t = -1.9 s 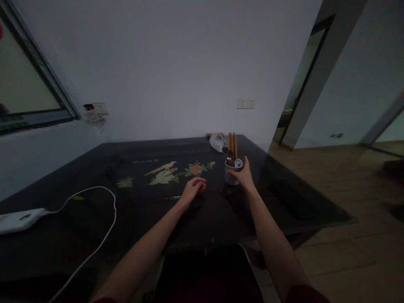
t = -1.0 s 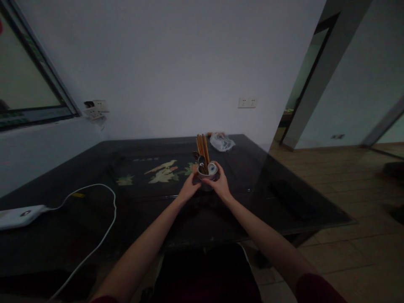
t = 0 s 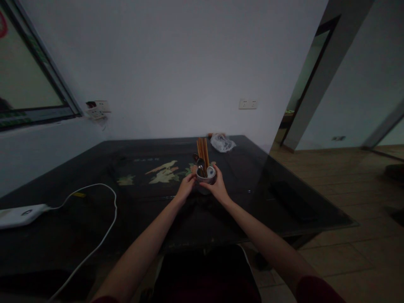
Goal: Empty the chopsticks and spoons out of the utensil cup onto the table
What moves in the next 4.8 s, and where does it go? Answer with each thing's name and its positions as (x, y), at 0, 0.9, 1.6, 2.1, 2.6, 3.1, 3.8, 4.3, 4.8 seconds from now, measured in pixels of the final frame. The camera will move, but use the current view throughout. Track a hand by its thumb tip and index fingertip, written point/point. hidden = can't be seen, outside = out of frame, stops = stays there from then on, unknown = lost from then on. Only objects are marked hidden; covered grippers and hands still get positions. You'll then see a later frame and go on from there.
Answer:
white soup spoon: (211, 173) (210, 172) (209, 172) (205, 163) (195, 171) (183, 167) (185, 168) stops
left hand: (197, 178)/(200, 175) (194, 174)/(197, 170) (194, 173)/(196, 170) (185, 166)/(187, 164) (197, 173)/(196, 173) (185, 167)/(187, 168) (188, 168)/(188, 169) (188, 168)/(191, 166) (189, 169)/(191, 166)
right hand: (201, 183)/(213, 165) (214, 168)/(215, 168) (210, 166)/(211, 168) (208, 150)/(207, 153) (194, 160)/(194, 162) (199, 161)/(199, 155) (197, 167)/(198, 163) (197, 171)/(198, 168) (197, 170)/(199, 170)

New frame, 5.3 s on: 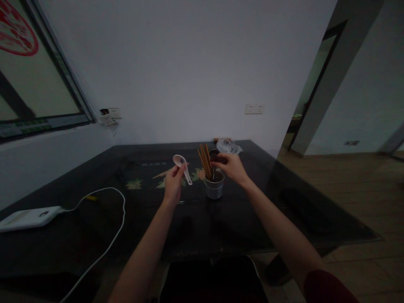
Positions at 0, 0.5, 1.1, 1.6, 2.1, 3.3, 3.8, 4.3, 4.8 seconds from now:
white soup spoon: (182, 166) (153, 176) (157, 185) stops
pair of metal spoons: (214, 163) (171, 177) (162, 188) (163, 188) (164, 188) (165, 189) (175, 186) stops
left hand: (184, 164)/(187, 163) (155, 177)/(153, 178) (157, 187)/(154, 187) (156, 189)/(153, 187) (157, 189)/(153, 187) (155, 183)/(155, 181) (177, 176)/(179, 174) (204, 164)/(203, 160) (210, 162)/(210, 162)
right hand: (211, 161)/(212, 162) (166, 171)/(170, 172) (163, 183)/(165, 181) unknown

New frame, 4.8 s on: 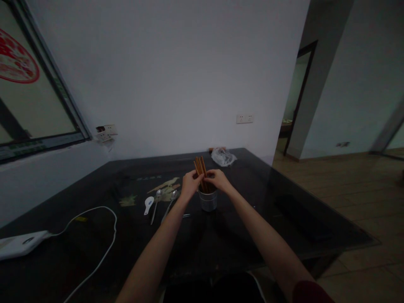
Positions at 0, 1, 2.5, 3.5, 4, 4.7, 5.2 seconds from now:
bunch of wooden chopsticks: (202, 175) (203, 178) (164, 207) (161, 211) (160, 211) (161, 210) (169, 198)
left hand: (203, 174)/(203, 174) (205, 177)/(204, 177) (164, 194)/(163, 191) (158, 195)/(155, 193) (155, 197)/(152, 193) (157, 195)/(154, 192) (173, 200)/(170, 187)

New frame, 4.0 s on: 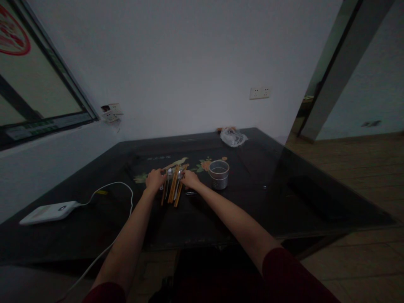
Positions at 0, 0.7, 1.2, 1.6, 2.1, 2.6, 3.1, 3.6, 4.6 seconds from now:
grey utensil cup: (219, 175) (219, 175) (217, 175) (201, 172) (189, 168) stops
bunch of wooden chopsticks: (172, 189) (173, 187) (180, 177) (168, 197) (168, 197) (168, 197) (168, 197) (168, 197) (171, 189)
left hand: (166, 175)/(163, 172) (168, 174)/(165, 171) (184, 179)/(180, 167) (180, 179)/(180, 169) (175, 180)/(178, 171) (173, 180)/(176, 173) (174, 180)/(174, 173) (173, 178)/(172, 172) (172, 177)/(168, 175)
right hand: (181, 181)/(180, 178) (189, 187)/(186, 187) (223, 186)/(224, 172) (205, 182)/(207, 168) (193, 177)/(196, 165) (204, 183)/(205, 169) (214, 187)/(213, 182) (217, 189)/(215, 189) (219, 188)/(216, 189)

